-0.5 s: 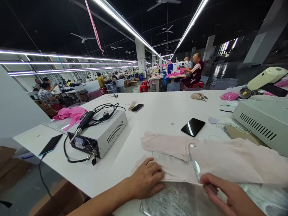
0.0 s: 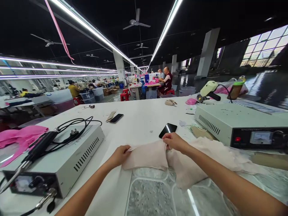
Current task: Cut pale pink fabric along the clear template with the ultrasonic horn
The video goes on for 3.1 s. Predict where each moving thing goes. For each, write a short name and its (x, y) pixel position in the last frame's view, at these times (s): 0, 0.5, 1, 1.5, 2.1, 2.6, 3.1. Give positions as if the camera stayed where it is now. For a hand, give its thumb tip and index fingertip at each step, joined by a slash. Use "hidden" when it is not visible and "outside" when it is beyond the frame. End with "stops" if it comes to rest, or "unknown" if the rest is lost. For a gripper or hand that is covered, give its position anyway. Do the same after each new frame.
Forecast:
sheer pale pink fabric piece: (194, 165) (196, 161) (199, 158) (202, 188) outside outside outside
left hand: (132, 150)/(132, 154) (190, 184)/(185, 171) (187, 170)/(185, 173) (181, 201)/(180, 208) (210, 210)/(221, 210) (214, 209)/(217, 215) (213, 204)/(213, 211)

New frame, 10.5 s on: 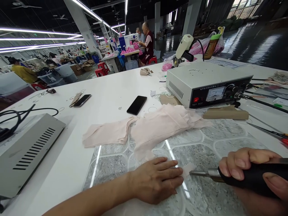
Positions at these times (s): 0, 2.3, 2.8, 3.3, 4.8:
sheer pale pink fabric piece: (151, 207) (152, 177) (148, 177) (143, 183) (142, 187)
black handheld ultrasonic horn: (252, 178) hidden hidden (268, 182) (247, 184)
left hand: (178, 193)/(182, 181) (170, 183)/(176, 171) (167, 182)/(176, 171) (166, 183)/(180, 174) (168, 184)/(181, 180)

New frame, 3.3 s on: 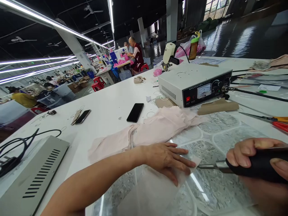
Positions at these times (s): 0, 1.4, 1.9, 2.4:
sheer pale pink fabric piece: (153, 191) (153, 195) (153, 199) (153, 199)
black handheld ultrasonic horn: (261, 166) (243, 171) (243, 177) (243, 181)
left hand: (176, 186)/(187, 175) (177, 187)/(189, 180) (178, 187)/(190, 179) (178, 188)/(191, 179)
right hand: (264, 157)/(257, 152) (249, 163)/(244, 164) unknown

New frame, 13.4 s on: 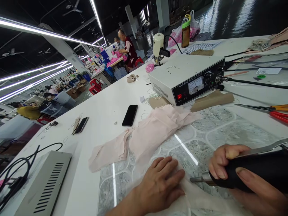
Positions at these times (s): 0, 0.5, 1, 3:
black handheld ultrasonic horn: hidden hidden (251, 177) (258, 173)
left hand: (187, 194)/(185, 174) (188, 198)/(185, 175) (190, 202)/(186, 176) (191, 207)/(187, 177)

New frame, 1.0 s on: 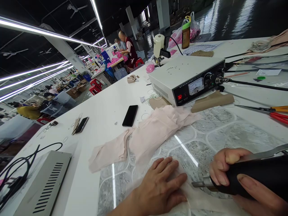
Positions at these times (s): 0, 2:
black handheld ultrasonic horn: (251, 178) (258, 173)
right hand: (235, 167)/(231, 165) (246, 165)/(240, 164)

